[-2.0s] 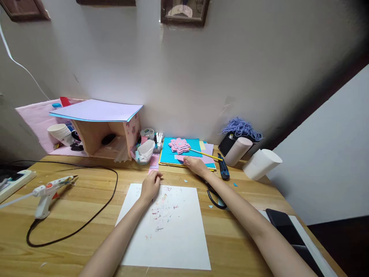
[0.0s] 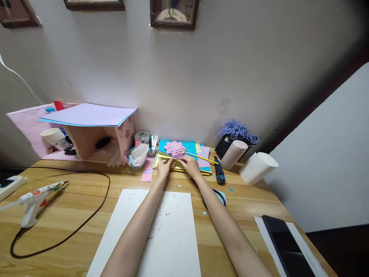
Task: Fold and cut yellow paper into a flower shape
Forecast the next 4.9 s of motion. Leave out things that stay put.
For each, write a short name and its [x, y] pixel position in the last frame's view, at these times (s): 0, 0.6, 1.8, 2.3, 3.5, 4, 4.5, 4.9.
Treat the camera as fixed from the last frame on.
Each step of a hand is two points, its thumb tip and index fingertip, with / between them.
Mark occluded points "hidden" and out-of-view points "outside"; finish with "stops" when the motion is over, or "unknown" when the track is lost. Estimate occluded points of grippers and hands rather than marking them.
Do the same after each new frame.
pale yellow paper sheet: [163, 162] [162, 160] [173, 167] [174, 212] [169, 221] stops
left hand: [173, 158]/[173, 163] [173, 159]/[173, 161] [173, 174]/[175, 179] [146, 240]/[145, 248] [161, 169]/[157, 165] [159, 163]/[160, 162] [162, 169]/[162, 166] [165, 165]/[165, 167]

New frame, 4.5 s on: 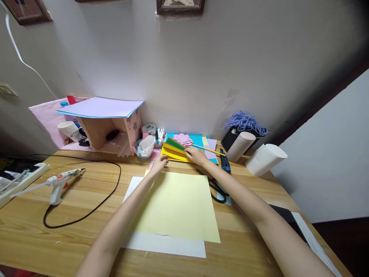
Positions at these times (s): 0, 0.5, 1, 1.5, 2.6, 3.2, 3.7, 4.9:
left hand: [168, 159]/[169, 156] [171, 156]/[172, 158] [169, 154]/[169, 154] [174, 156]/[174, 157] [169, 155]/[169, 155] [163, 153]/[164, 155] [166, 154]/[168, 153] [169, 154]/[165, 153]

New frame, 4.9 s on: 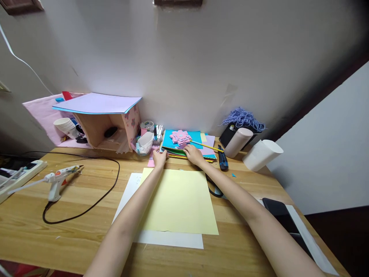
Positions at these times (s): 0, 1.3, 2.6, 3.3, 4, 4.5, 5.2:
lavender paper sheet: hidden [174, 151] [181, 154] [183, 215] stops
left hand: [167, 151]/[163, 149] [166, 149]/[167, 150] [176, 166]/[177, 166] [139, 215]/[136, 220] [164, 160]/[163, 155] [165, 155]/[163, 151] [170, 159]/[173, 158]
right hand: [184, 150]/[183, 152] [184, 150]/[183, 151] [183, 147]/[183, 148] [183, 151]/[180, 149] [216, 160]/[217, 155] [212, 159]/[213, 155] [209, 160]/[206, 162]

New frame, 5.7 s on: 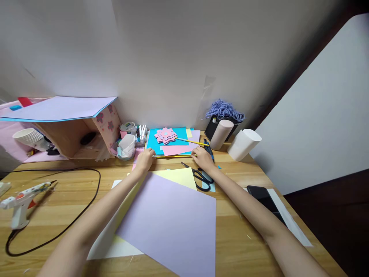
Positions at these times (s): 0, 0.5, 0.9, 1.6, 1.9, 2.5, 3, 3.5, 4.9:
lavender paper sheet: [171, 219] [173, 223] [157, 184] [153, 196] [149, 198] [151, 205] [151, 207] [151, 210] [149, 213]
left hand: [153, 156]/[154, 157] [148, 198]/[144, 188] [129, 182]/[132, 187] [136, 188]/[143, 187] [134, 188]/[143, 186] [137, 191]/[144, 191] [138, 191]/[142, 189] [134, 189]/[136, 195] [132, 187]/[133, 196]
right hand: [193, 156]/[192, 158] [180, 198]/[178, 187] [205, 167]/[202, 166] [176, 205]/[163, 191] [162, 218]/[143, 209] [155, 186]/[153, 184] [154, 191]/[155, 186] [155, 189]/[155, 189] [154, 191]/[153, 190]

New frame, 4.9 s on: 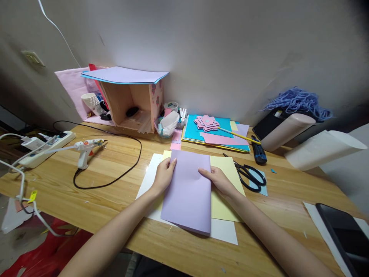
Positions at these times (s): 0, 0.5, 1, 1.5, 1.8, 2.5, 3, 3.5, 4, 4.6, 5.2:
lavender paper sheet: [188, 190] [188, 190] [186, 188] [184, 188] [180, 186] [182, 186] [188, 179] [187, 175] [182, 168] [186, 158] [184, 155]
left hand: [177, 159]/[175, 168] [176, 159]/[175, 168] [175, 159]/[172, 167] [176, 158]/[173, 167] [175, 157]/[172, 164] [174, 157]/[170, 165] [182, 165]/[184, 168] [180, 163]/[180, 169] [175, 158]/[174, 163] [177, 160]/[177, 162] [173, 156]/[173, 160]
right hand: [200, 169]/[195, 169] [200, 169]/[194, 169] [202, 167]/[198, 172] [205, 166]/[202, 168] [206, 163]/[206, 172] [205, 164]/[202, 168] [203, 166]/[200, 166] [201, 168]/[200, 172] [199, 171]/[197, 176] [199, 170]/[196, 174] [197, 175]/[198, 182]

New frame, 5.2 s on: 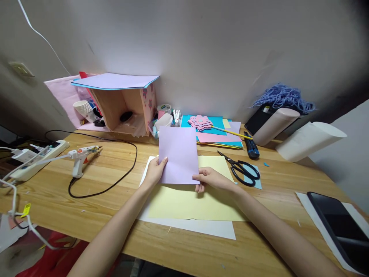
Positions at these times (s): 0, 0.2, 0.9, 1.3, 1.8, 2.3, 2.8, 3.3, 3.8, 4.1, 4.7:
lavender paper sheet: [179, 155] [175, 154] [195, 153] [191, 152] [199, 153] [193, 146] [181, 140] [200, 150] [188, 142] stops
left hand: [168, 158]/[169, 161] [166, 157]/[167, 158] [170, 154]/[170, 163] [191, 175]/[192, 180] [187, 171]/[186, 177] [183, 166]/[181, 176] [178, 161]/[175, 169] [192, 172]/[191, 181] [180, 164]/[178, 176] [178, 163]/[176, 174] [179, 163]/[179, 165]
right hand: [192, 174]/[194, 182] [192, 177]/[197, 183] [198, 163]/[197, 166] [192, 169]/[192, 174] [189, 175]/[189, 175] [200, 166]/[201, 171] [222, 146]/[219, 148] [193, 175]/[194, 179] [213, 159]/[213, 162] [226, 145]/[223, 146] [211, 158]/[205, 154]

